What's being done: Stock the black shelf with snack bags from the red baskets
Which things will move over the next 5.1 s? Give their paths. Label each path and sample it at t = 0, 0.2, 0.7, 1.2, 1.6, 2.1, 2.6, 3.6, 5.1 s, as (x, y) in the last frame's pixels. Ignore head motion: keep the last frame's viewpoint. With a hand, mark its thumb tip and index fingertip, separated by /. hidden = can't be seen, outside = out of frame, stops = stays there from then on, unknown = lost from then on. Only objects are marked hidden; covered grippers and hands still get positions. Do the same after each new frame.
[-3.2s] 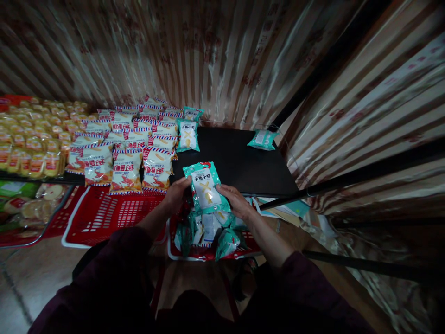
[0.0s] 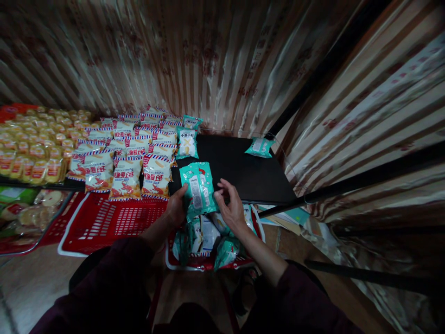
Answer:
teal and white snack bag: (198, 188) (199, 189) (199, 190) (199, 190) (201, 189) (209, 186) (210, 187) (204, 180) (190, 154)
left hand: (190, 182)/(199, 185) (190, 183)/(200, 184) (192, 190)/(199, 188) (193, 188)/(203, 187) (191, 183)/(203, 183) (199, 192)/(203, 179) (200, 193)/(202, 180) (197, 187)/(198, 174) (188, 179)/(191, 164)
right hand: (217, 194)/(220, 180) (214, 193)/(213, 185) (215, 196)/(212, 185) (217, 196)/(212, 187) (218, 197)/(210, 187) (216, 200)/(210, 189) (221, 198)/(214, 191) (210, 189)/(204, 185) (194, 162)/(195, 159)

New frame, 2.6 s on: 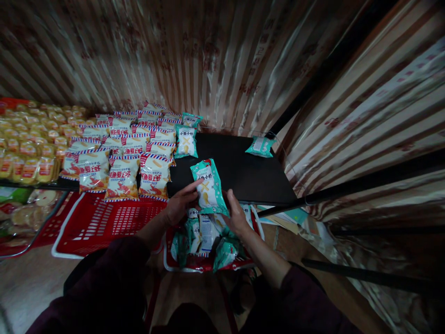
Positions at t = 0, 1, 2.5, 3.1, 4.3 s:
teal and white snack bag: (209, 187) (202, 179) (188, 151) stops
left hand: (199, 194)/(202, 181) (196, 188)/(197, 174) (186, 179)/(190, 164) (186, 178)/(189, 164) (184, 177)/(185, 161)
right hand: (221, 199)/(214, 192) (209, 190)/(204, 185) (193, 161)/(194, 158) (192, 162)/(198, 151) (191, 144)/(194, 140)

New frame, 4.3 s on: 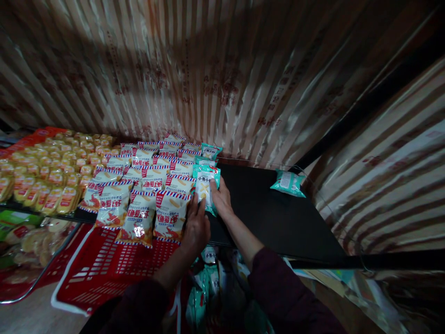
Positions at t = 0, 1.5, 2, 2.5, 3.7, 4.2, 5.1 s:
teal and white snack bag: (289, 183) (289, 183) (289, 183) (289, 183) (289, 183) (289, 183) (279, 189)
left hand: (203, 217)/(206, 199) (207, 170)/(202, 159) (204, 171)/(201, 159) (204, 170)/(201, 159) (235, 240)/(235, 216) (237, 247)/(239, 230) (231, 250)/(238, 241)
right hand: (212, 180)/(213, 173) (215, 158)/(216, 151) (211, 158)/(213, 152) (211, 158)/(214, 151) (234, 212)/(229, 200) (286, 199)/(295, 184) (265, 195)/(269, 190)

